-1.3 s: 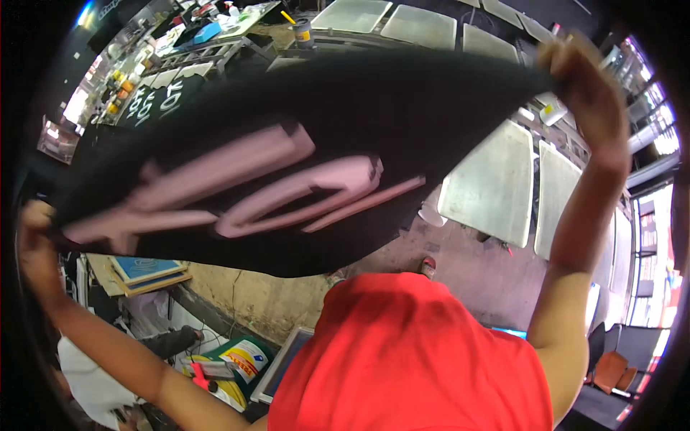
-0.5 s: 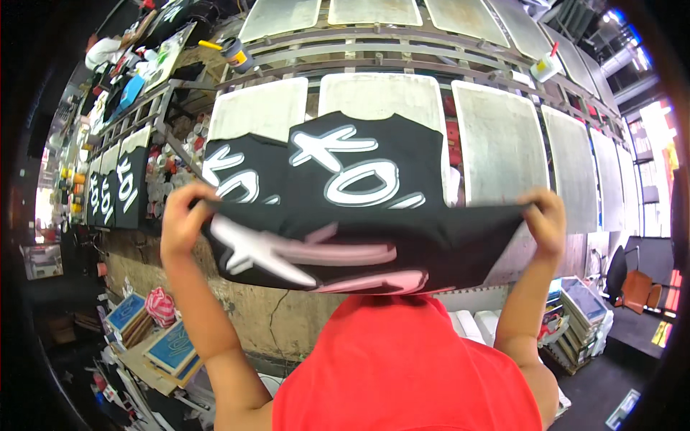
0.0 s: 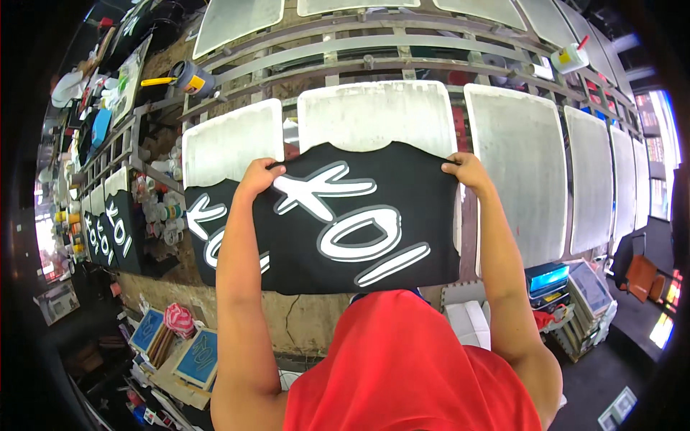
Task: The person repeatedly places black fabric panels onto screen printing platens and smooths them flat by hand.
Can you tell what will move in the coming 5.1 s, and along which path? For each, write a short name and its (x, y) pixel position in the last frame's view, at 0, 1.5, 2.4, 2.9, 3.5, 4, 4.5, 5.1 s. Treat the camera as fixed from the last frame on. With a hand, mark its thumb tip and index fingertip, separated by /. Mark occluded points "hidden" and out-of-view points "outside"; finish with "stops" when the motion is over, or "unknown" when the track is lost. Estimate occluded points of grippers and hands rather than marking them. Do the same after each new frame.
black fabric panel with white KOI print: (361, 221) (360, 219) (362, 220) (370, 240) (307, 372) (216, 423) (194, 424) (205, 395)
left hand: (283, 171)/(279, 170) (298, 172)/(297, 157) (304, 171)/(296, 166) (295, 251)/(303, 234) (236, 353)/(229, 356) (177, 400)/(172, 407) (160, 407)/(155, 409) (169, 375)/(166, 371)
right hand: (444, 168)/(447, 165) (428, 191)/(422, 181) (425, 169)/(429, 160) (430, 177)/(419, 170) (440, 385)/(436, 392) outside outside (269, 414)/(245, 404)

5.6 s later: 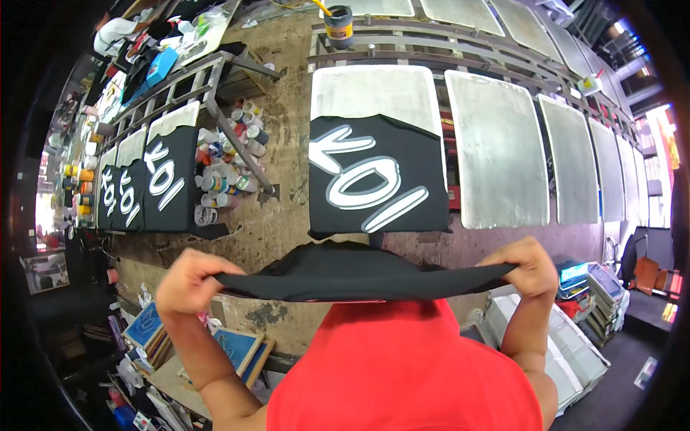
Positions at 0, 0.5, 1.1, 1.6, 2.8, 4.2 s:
black fabric panel with white KOI print: (361, 277) (372, 177) (373, 176) (370, 172) (300, 216) (117, 290)
left hand: (216, 277)/(237, 267) (299, 143)/(301, 140) (314, 136)/(311, 138) (310, 138)/(307, 135) (234, 241)/(225, 232) (119, 333)/(116, 321)
right hand: (503, 267)/(482, 257) (418, 139)/(419, 137) (409, 138)/(413, 132) (415, 138)/(416, 135) (436, 206)/(433, 197) (124, 241)/(117, 243)

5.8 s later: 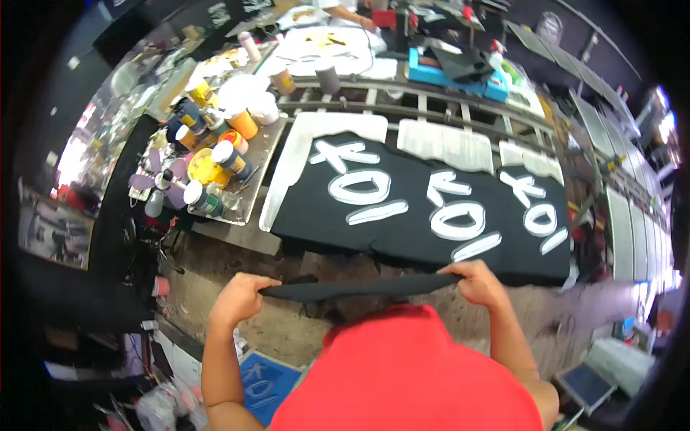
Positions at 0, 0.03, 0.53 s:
black fabric panel with white KOI print: (361, 288) (354, 287) (294, 254)
left hand: (260, 296)/(278, 285) (254, 290)/(274, 280) (196, 229)/(217, 232)
right hand: (463, 280)/(444, 270) (459, 282)/(440, 272) (436, 304)/(421, 289)

